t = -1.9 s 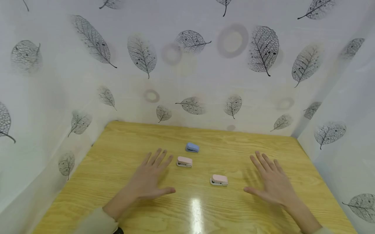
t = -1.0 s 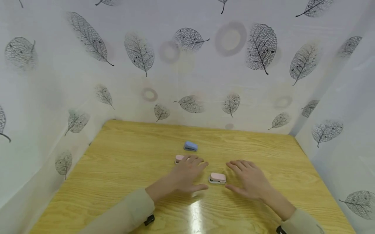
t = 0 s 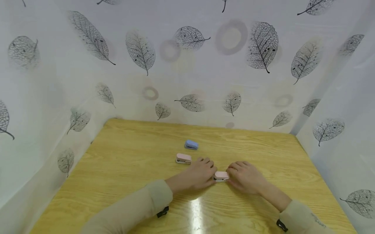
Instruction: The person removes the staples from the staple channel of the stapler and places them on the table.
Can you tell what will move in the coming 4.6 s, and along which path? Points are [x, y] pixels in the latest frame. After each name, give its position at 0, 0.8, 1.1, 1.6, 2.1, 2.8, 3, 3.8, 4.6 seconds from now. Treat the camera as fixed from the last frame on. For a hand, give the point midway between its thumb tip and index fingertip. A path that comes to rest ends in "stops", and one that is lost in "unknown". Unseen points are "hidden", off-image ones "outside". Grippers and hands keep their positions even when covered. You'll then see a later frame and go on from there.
pink mini stapler: [221, 176] [235, 171] [236, 170] [235, 170] [235, 170] [234, 170] [234, 170] [236, 169] [240, 165]
left hand: [214, 179] [228, 175] [229, 174] [229, 175] [229, 175] [229, 174] [229, 174] [229, 175] [231, 171]
right hand: [227, 178] [240, 170] [240, 169] [236, 171] [235, 172] [234, 171] [233, 170] [240, 165] [248, 160]

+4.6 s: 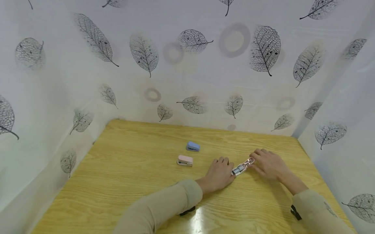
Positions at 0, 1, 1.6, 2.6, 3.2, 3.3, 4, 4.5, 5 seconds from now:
strip of silver staples: hidden hidden hidden [236, 169] [246, 179] [244, 181] stops
left hand: [233, 173] [233, 173] [233, 173] [233, 173] [233, 173] [233, 173] [233, 174] [219, 169] [189, 161]
right hand: [249, 162] [251, 162] [241, 169] [238, 170] [247, 179] [246, 181] [244, 184] [241, 176] [218, 167]

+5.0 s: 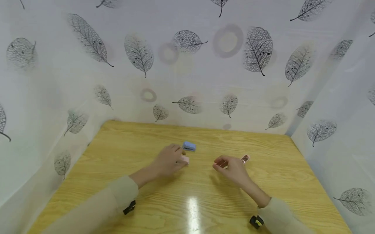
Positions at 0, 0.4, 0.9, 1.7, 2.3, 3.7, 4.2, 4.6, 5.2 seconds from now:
pink mini stapler: [184, 160] [184, 160] [181, 160] [170, 160] [155, 163] [152, 163] [155, 162] [156, 162] [158, 161]
left hand: [185, 160] [174, 159] [175, 159] [165, 162] [149, 165] [150, 167] stops
right hand: [214, 165] [195, 163] [186, 161] [175, 160] [159, 161] [152, 163] [157, 158] [160, 156] [165, 154]

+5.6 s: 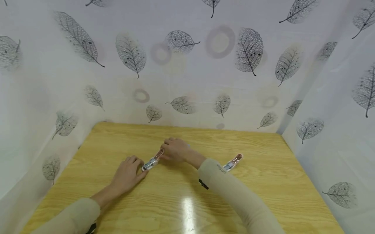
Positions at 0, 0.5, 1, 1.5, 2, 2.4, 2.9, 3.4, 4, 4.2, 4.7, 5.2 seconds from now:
strip of silver staples: hidden hidden hidden hidden hidden hidden [147, 166] [154, 164] [145, 192] [144, 195] stops
right hand: [161, 155] [162, 155] [154, 162] [151, 163] [150, 164] [148, 165] [148, 167] [155, 166] [146, 192] [145, 195] [155, 179] [174, 156]

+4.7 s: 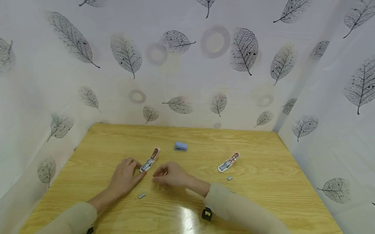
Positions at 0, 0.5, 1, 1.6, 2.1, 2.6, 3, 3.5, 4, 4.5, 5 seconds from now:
blue mini stapler: [181, 146] [181, 146] [181, 147] [180, 148] [185, 155] [184, 165] [185, 170] stops
left hand: [143, 170] [143, 171] [143, 171] [143, 171] [142, 170] [155, 174] [170, 180] [178, 179] [182, 177] stops
right hand: [153, 179] [171, 156] [179, 147] [181, 148] [186, 155] [186, 164] [187, 169] [188, 172] [186, 174] [187, 172] [190, 170]

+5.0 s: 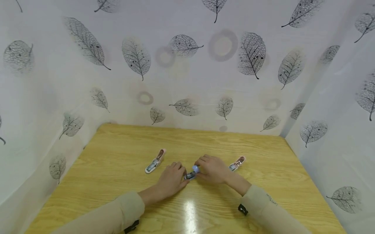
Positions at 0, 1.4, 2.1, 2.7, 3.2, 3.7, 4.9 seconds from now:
strip of silver staples: hidden hidden hidden hidden hidden [190, 174] [196, 186]
right hand: [195, 172] [202, 165] [206, 165] [200, 171] [193, 173] [192, 174] [197, 184]

